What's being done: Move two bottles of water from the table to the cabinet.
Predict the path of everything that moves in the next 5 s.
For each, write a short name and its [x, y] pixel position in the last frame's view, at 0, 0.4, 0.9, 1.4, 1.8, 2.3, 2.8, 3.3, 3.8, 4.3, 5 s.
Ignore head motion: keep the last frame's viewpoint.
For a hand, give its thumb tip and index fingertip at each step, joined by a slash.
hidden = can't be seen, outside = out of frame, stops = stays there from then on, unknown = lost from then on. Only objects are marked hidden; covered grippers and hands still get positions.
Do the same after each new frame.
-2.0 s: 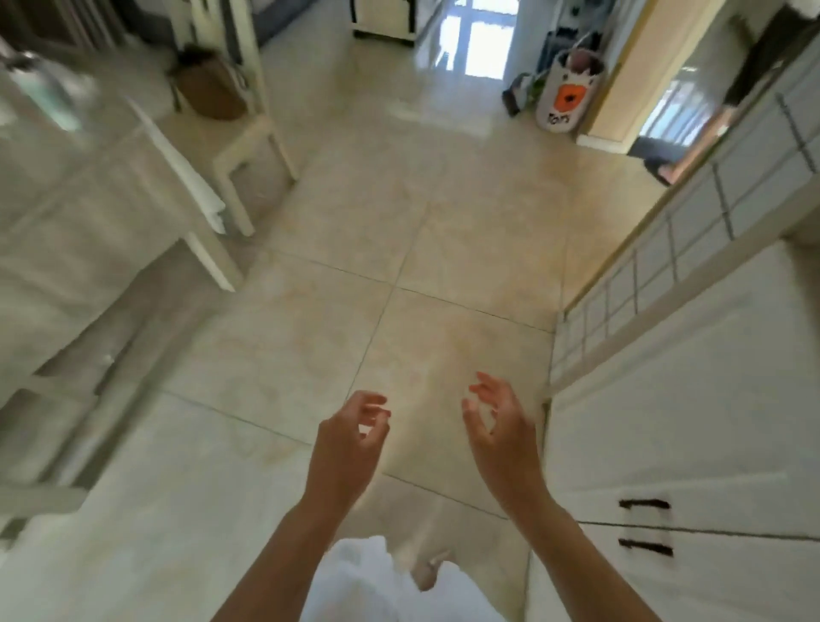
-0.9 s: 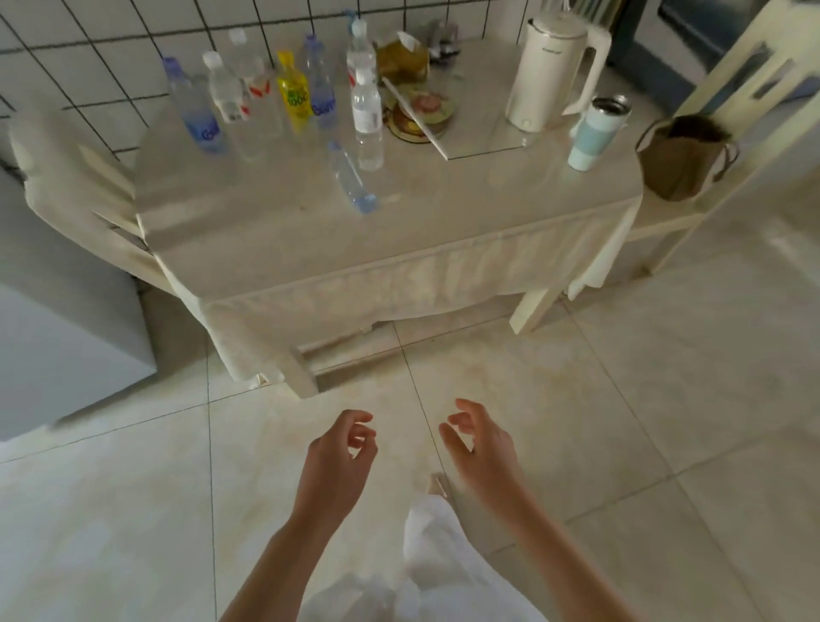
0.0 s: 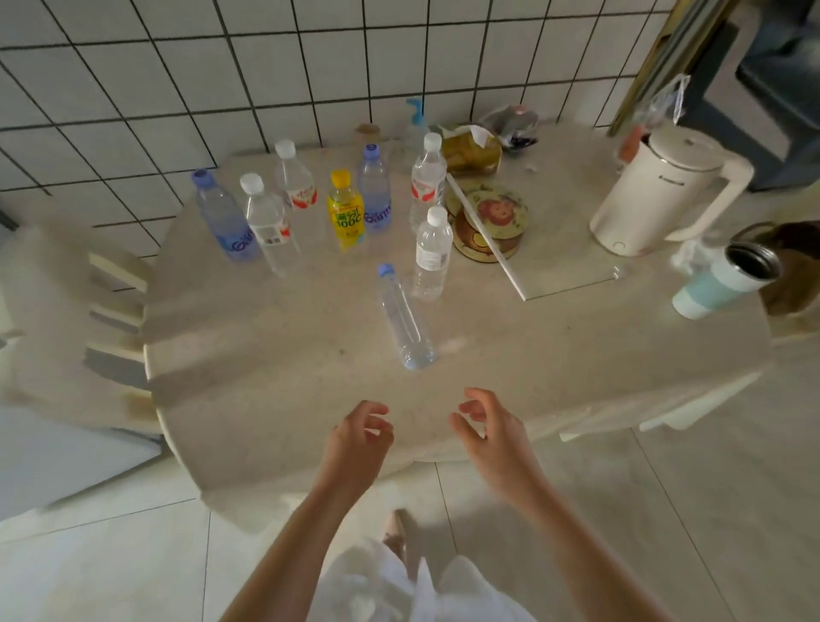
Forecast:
clear bottle with blue cap: [405, 319] [405, 319] [403, 311] [400, 313] [396, 322] [400, 344] [495, 423] outside outside hidden hidden
clear bottle with white label: [432, 257] [432, 257] [433, 253] [434, 252] [451, 254] [479, 329] [588, 519] outside hidden hidden hidden
left hand: [387, 429]/[391, 416] [407, 340]/[390, 324] [426, 310]/[383, 302] [421, 309]/[382, 303] [414, 312]/[392, 312] [417, 347]/[404, 319] [510, 451]/[508, 402] outside outside unknown
right hand: [451, 416]/[463, 393] [444, 329]/[464, 311] [418, 271]/[451, 241] [417, 266]/[437, 243] [431, 268]/[450, 254] [453, 336]/[482, 331] [552, 500]/[599, 511] outside unknown

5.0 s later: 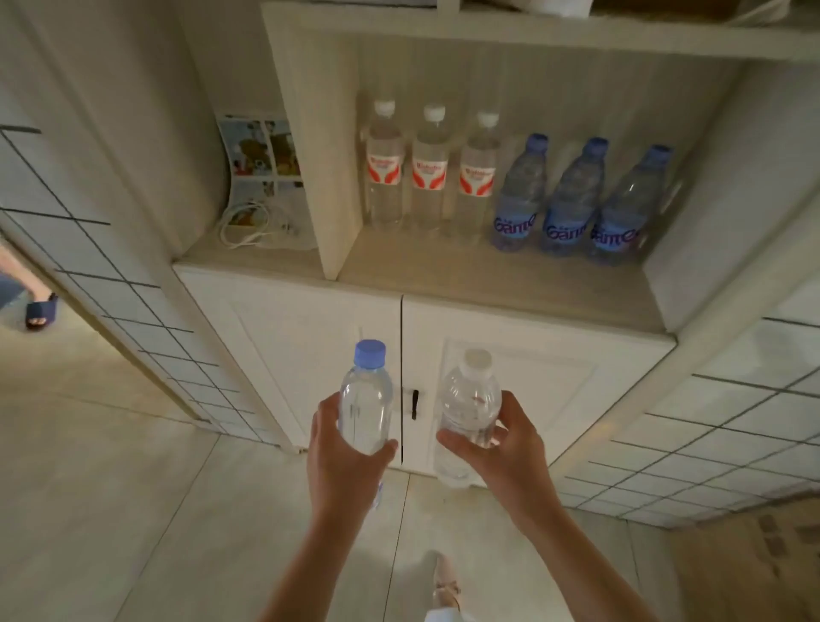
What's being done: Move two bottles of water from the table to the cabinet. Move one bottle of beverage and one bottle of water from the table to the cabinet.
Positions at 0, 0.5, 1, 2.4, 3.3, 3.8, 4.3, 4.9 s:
clear bottle with blue cap: [366, 417] [389, 213] [377, 206] [380, 200] hidden hidden hidden hidden
clear bottle with white label: [466, 417] [463, 211] [443, 213] [429, 201] hidden hidden hidden hidden
left hand: [395, 443]/[353, 401] [428, 232]/[382, 200] [409, 221]/[360, 194] [386, 239]/[367, 224] [286, 571]/[272, 551] outside unknown
right hand: [438, 441]/[470, 397] [438, 230]/[465, 197] [417, 225]/[445, 196] [409, 243]/[434, 223] [306, 467]/[287, 452] outside unknown

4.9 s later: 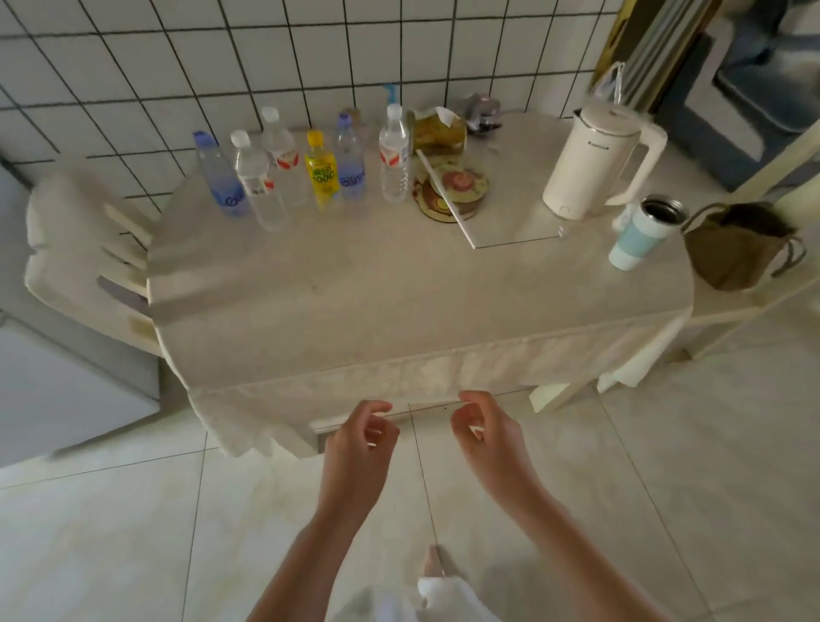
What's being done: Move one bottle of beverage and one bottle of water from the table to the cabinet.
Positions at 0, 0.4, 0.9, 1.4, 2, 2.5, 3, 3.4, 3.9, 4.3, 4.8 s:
yellow beverage bottle: [322, 169] [322, 169] [322, 169] [319, 167] [318, 178] [332, 190] [344, 213] [393, 248] [553, 390] outside outside
water bottle with red label: [393, 155] [393, 155] [393, 155] [393, 155] [397, 159] [394, 176] [400, 221] [442, 273] [593, 474] outside hidden
left hand: [390, 427]/[396, 412] [334, 327]/[338, 310] [321, 218]/[322, 210] [337, 175]/[308, 164] [340, 182]/[311, 174] [354, 197]/[326, 187] [362, 230]/[336, 212] [405, 273]/[387, 247] [551, 433]/[545, 382] outside outside
right hand: [454, 415]/[457, 396] [385, 304]/[390, 292] [363, 219]/[373, 211] [382, 164]/[412, 156] [380, 173]/[400, 159] [379, 190]/[397, 182] [378, 233]/[404, 230] [414, 277]/[444, 280] [547, 457]/[587, 485] outside outside

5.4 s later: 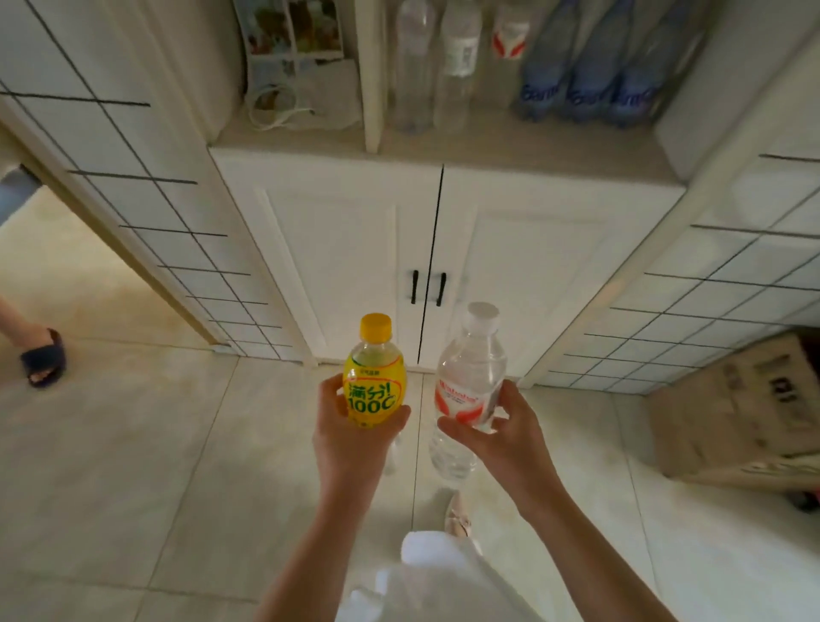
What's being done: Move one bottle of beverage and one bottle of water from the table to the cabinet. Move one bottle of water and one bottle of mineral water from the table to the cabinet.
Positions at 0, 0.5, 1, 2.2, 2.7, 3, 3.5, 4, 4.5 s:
yellow beverage bottle: [375, 385] [524, 188] [536, 46] [516, 66] [517, 51] [519, 49] [522, 45] [522, 45] hidden
water bottle with red label: [466, 392] [591, 191] [592, 43] [577, 62] [571, 45] [569, 49] [572, 47] [572, 47] hidden
left hand: [406, 414]/[366, 388] [538, 230]/[498, 200] [553, 85]/[518, 51] [527, 117]/[497, 91] [529, 104]/[494, 76] [533, 100]/[497, 76] [501, 134]/[486, 103] [494, 216]/[489, 199] [469, 440]/[460, 425]
right hand: [437, 423]/[467, 384] [554, 233]/[576, 212] [552, 92]/[584, 61] [540, 124]/[570, 99] [535, 105]/[566, 84] [537, 110]/[566, 88] [542, 136]/[561, 117] [540, 180]/[535, 164] [474, 375]/[453, 363]

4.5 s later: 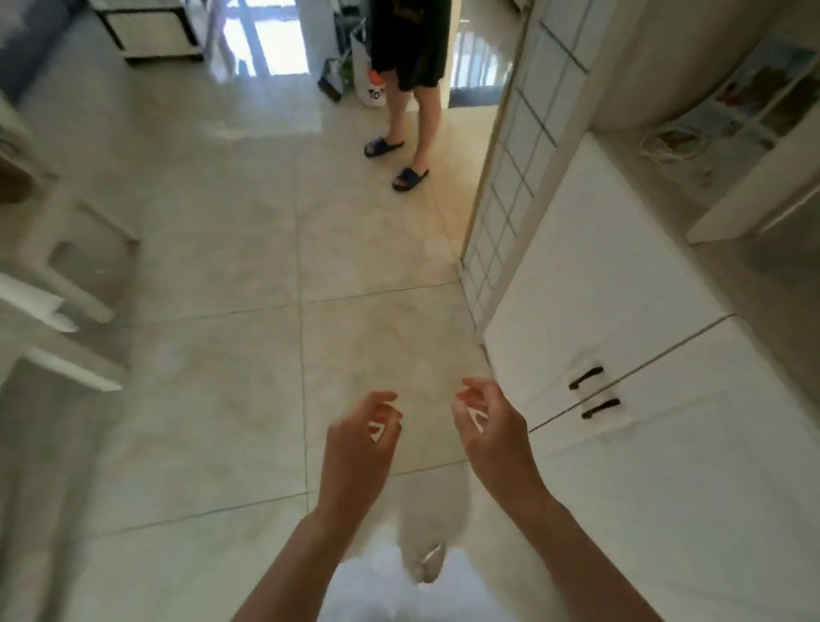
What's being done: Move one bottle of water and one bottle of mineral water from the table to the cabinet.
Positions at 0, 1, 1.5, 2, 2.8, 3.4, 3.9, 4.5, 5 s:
left hand: [394, 417]/[400, 399] outside outside outside outside outside outside outside outside
right hand: [454, 403]/[460, 381] outside outside outside outside outside outside outside outside

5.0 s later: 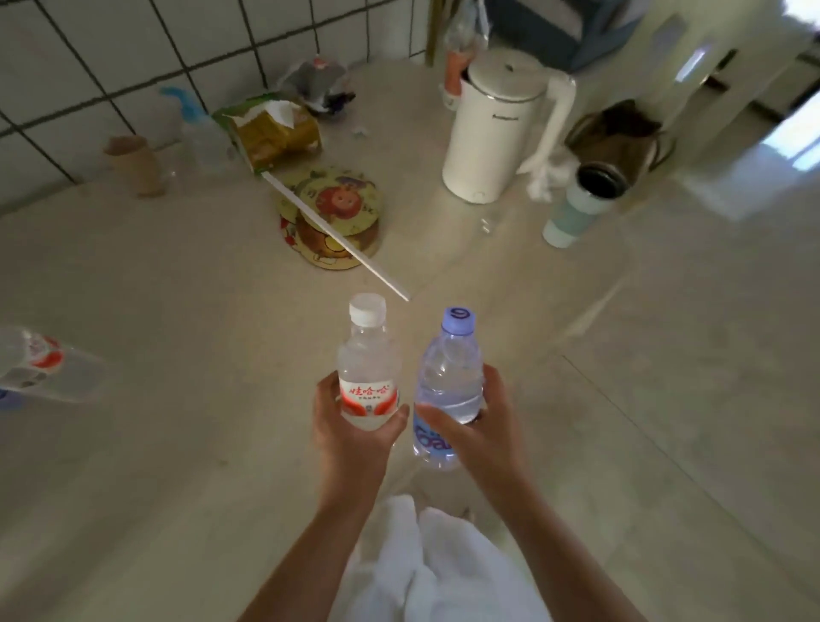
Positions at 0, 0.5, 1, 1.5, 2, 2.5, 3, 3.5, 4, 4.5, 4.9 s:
water bottle with red label: [369, 377] [663, 501] outside outside hidden hidden hidden hidden hidden hidden hidden
blue Ganten mineral water bottle: [448, 387] [758, 592] outside outside hidden hidden hidden hidden hidden hidden hidden
left hand: [406, 412]/[356, 381] [689, 576]/[641, 494] outside outside unknown
right hand: [421, 416]/[451, 373] [721, 599]/[760, 567] outside outside unknown

